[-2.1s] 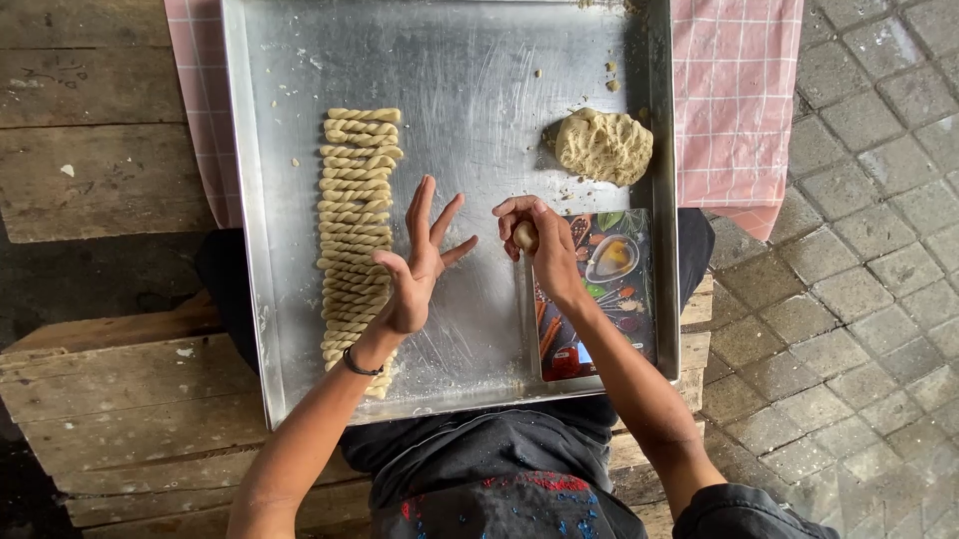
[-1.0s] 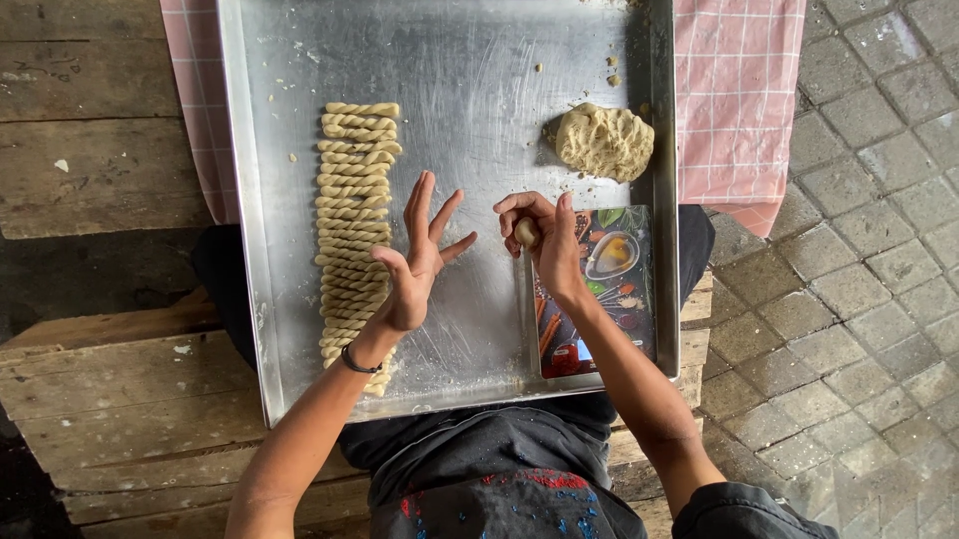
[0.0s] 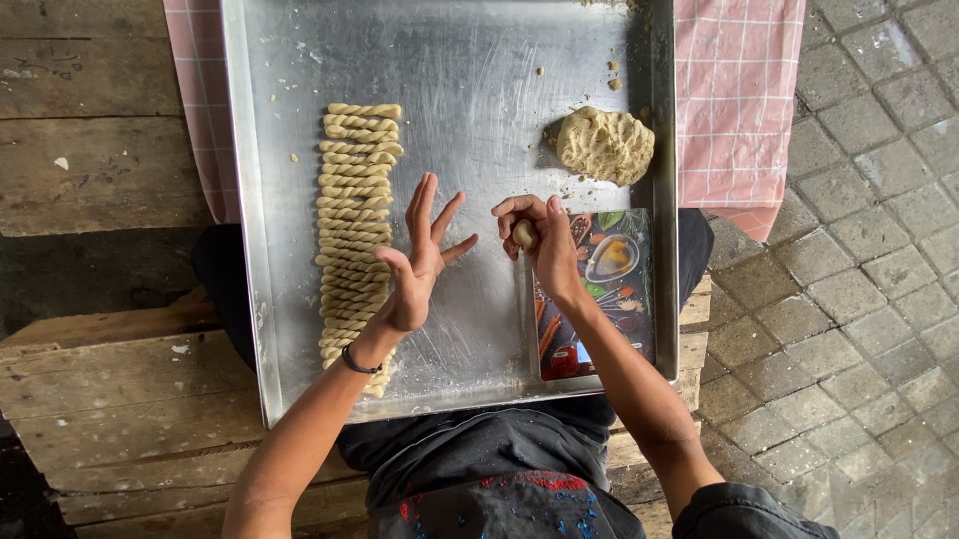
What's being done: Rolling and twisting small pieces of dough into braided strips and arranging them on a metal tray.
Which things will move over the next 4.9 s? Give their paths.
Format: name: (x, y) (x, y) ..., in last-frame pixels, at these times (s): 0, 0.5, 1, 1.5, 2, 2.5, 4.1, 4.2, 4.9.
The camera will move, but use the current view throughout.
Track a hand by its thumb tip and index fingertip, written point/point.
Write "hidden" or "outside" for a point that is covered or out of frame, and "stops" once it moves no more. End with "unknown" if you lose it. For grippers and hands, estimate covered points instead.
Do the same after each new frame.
small piece of dough: (524, 234) (525, 232) (525, 232) (516, 222) (506, 227) (493, 231) (522, 228) (522, 227) (536, 232)
left hand: (370, 257)/(432, 174) (368, 257)/(431, 174) (366, 259)/(429, 173) (379, 256)/(427, 175) (380, 242)/(423, 175) (456, 242)/(459, 189) unknown
right hand: (559, 199)/(499, 208) (539, 209)/(499, 211) (538, 212)/(500, 211) (513, 235)/(495, 202) (503, 220)/(495, 195) (480, 237)/(479, 200) (558, 193)/(512, 229) (560, 192)/(513, 229) (543, 195)/(525, 242)

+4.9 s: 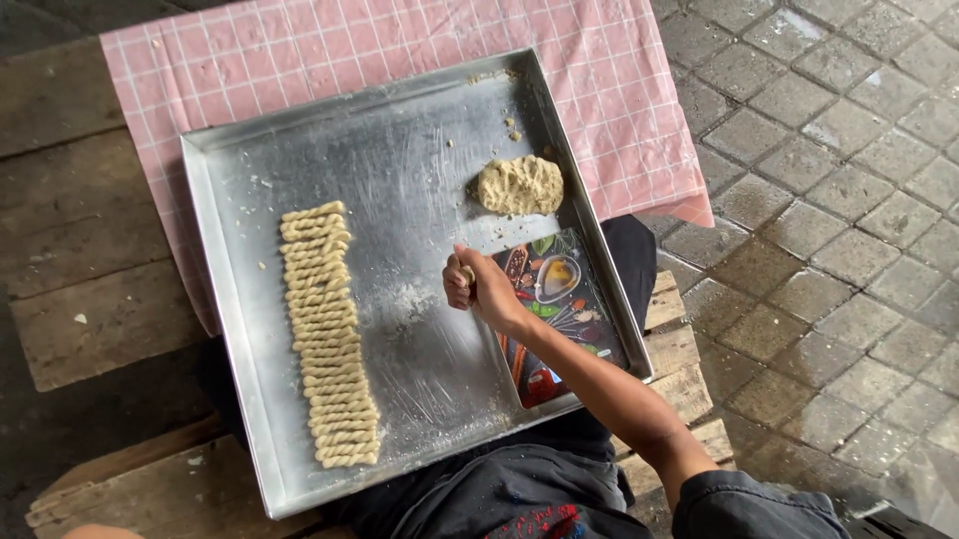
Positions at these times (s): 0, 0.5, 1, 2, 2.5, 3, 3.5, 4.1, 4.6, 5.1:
small piece of dough: (468, 274) (468, 268) (459, 270) (442, 281) (443, 279) (441, 278) (441, 278) (441, 279) (449, 280) (450, 280)
right hand: (462, 241)/(462, 285) (460, 240)/(465, 273) (460, 258)/(451, 274) (427, 286)/(424, 288) (428, 286)/(426, 284) (426, 289)/(423, 285) (425, 289)/(424, 285) (424, 290)/(424, 285) (472, 240)/(440, 289) (473, 240)/(440, 286)

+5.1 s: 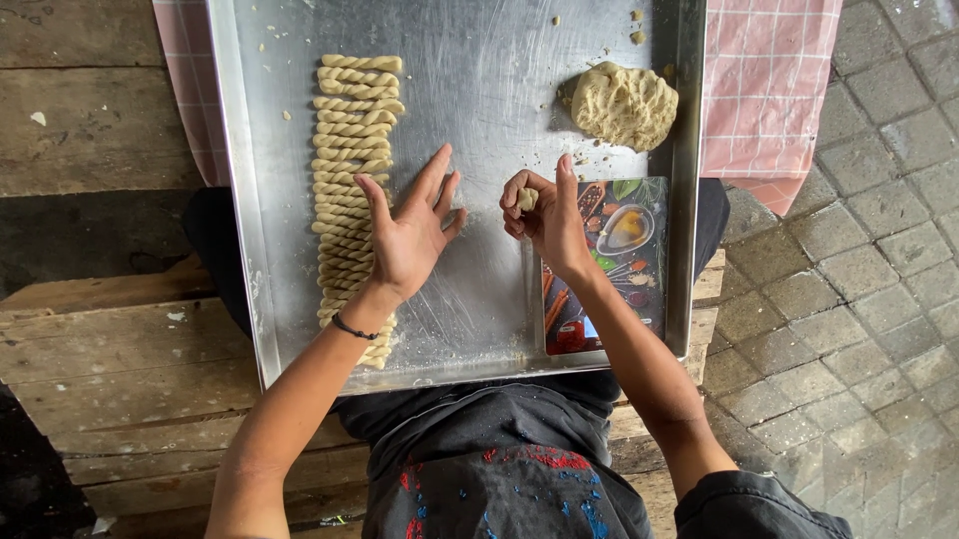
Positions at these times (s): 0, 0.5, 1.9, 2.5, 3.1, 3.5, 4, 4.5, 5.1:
small piece of dough: (526, 199) (522, 196) (477, 230) (485, 232) (491, 228) (481, 232) stops
left hand: (354, 174)/(446, 143) (354, 176)/(444, 143) (486, 240)/(487, 214) (489, 235)/(483, 216) (491, 232)/(490, 212) (488, 241)/(489, 213) (484, 236)/(489, 213) (494, 238)/(496, 198) (487, 241)/(486, 212)
right hand: (573, 159)/(509, 202) (549, 169)/(497, 188) (483, 231)/(455, 222) (471, 233)/(456, 238) (472, 234)/(483, 238) (481, 233)/(465, 242) (484, 232)/(473, 253) (477, 232)/(467, 230) (490, 222)/(467, 247)

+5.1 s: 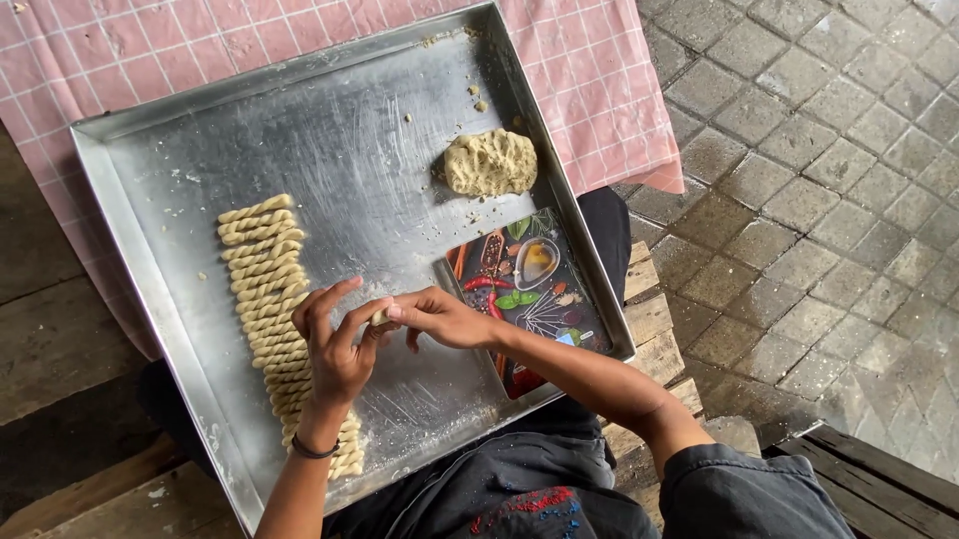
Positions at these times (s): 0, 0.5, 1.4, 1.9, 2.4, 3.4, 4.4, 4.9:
left hand: (396, 321)/(386, 297) (399, 321)/(384, 304) (401, 326)/(391, 312) (396, 318)/(390, 308) (390, 318)/(391, 306) (390, 323)/(390, 305) (396, 319)/(386, 304) (402, 325)/(399, 316)
right hand: (385, 306)/(374, 335) (387, 308)/(368, 314) (382, 334)/(369, 317) (378, 332)/(377, 325) (380, 336)/(373, 336) (379, 335)/(368, 327) (383, 328)/(380, 335) (376, 344)/(366, 339)

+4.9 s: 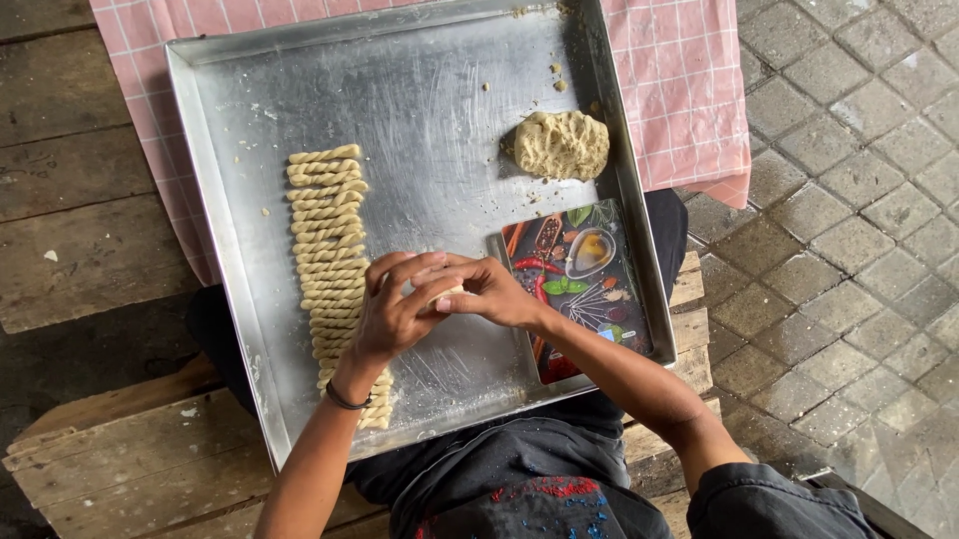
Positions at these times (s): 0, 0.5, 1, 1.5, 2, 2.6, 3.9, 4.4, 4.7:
small piece of dough: (447, 292) (453, 302) (465, 303) hidden hidden (447, 267) (435, 267) stops
left hand: (460, 293)/(459, 283) (459, 291)/(459, 283) (463, 302)/(456, 291) (431, 277)/(444, 291) (438, 279)/(455, 277) (440, 270)/(444, 255) (428, 278)/(425, 263) (415, 269)/(418, 259) (423, 268)/(418, 256)
right hand: (433, 306)/(423, 300) (432, 315)/(425, 311) (427, 321)/(428, 319) (421, 301)/(426, 301) (426, 286)/(435, 289) (443, 259)/(438, 249) (454, 258)/(449, 253) (452, 262)/(450, 249) (457, 258)/(458, 259)

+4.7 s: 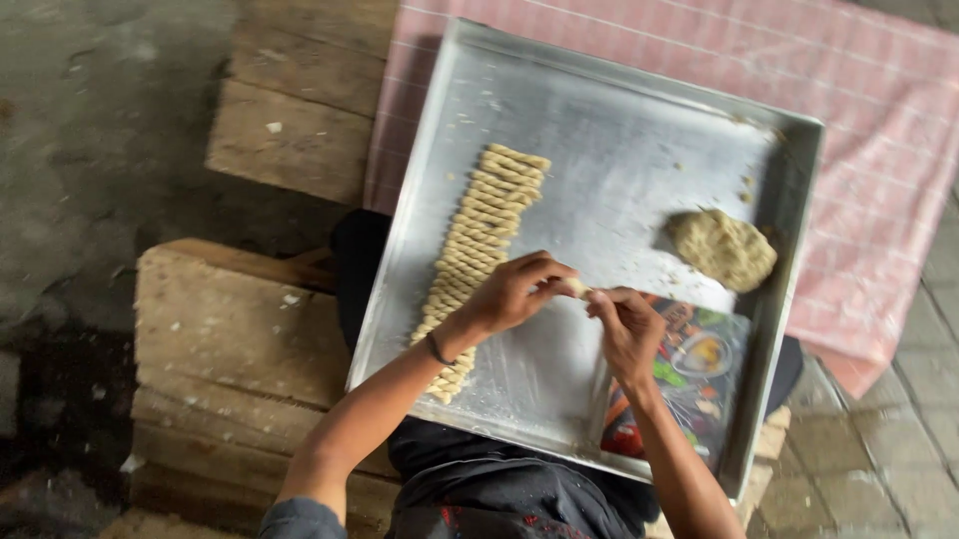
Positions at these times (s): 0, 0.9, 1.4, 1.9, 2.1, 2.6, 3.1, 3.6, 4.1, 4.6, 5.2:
left hand: (571, 285)/(573, 273) (525, 246)/(529, 218) (529, 247)/(534, 219) (533, 249)/(537, 222) (535, 249)/(539, 223) (538, 253)/(543, 225) (538, 257)/(542, 227) (546, 257)/(552, 229) (545, 260)/(556, 231) (544, 254)/(551, 226) (550, 286)/(558, 268)
right hand: (592, 292)/(591, 293) (517, 250)/(570, 204) (501, 342)/(564, 281) (501, 339)/(554, 276) (502, 329)/(562, 272) (500, 338)/(553, 279) (534, 231)/(576, 181) (514, 303)/(559, 250) (506, 327)/(558, 274) (546, 191)/(593, 149) (565, 299)/(569, 271)

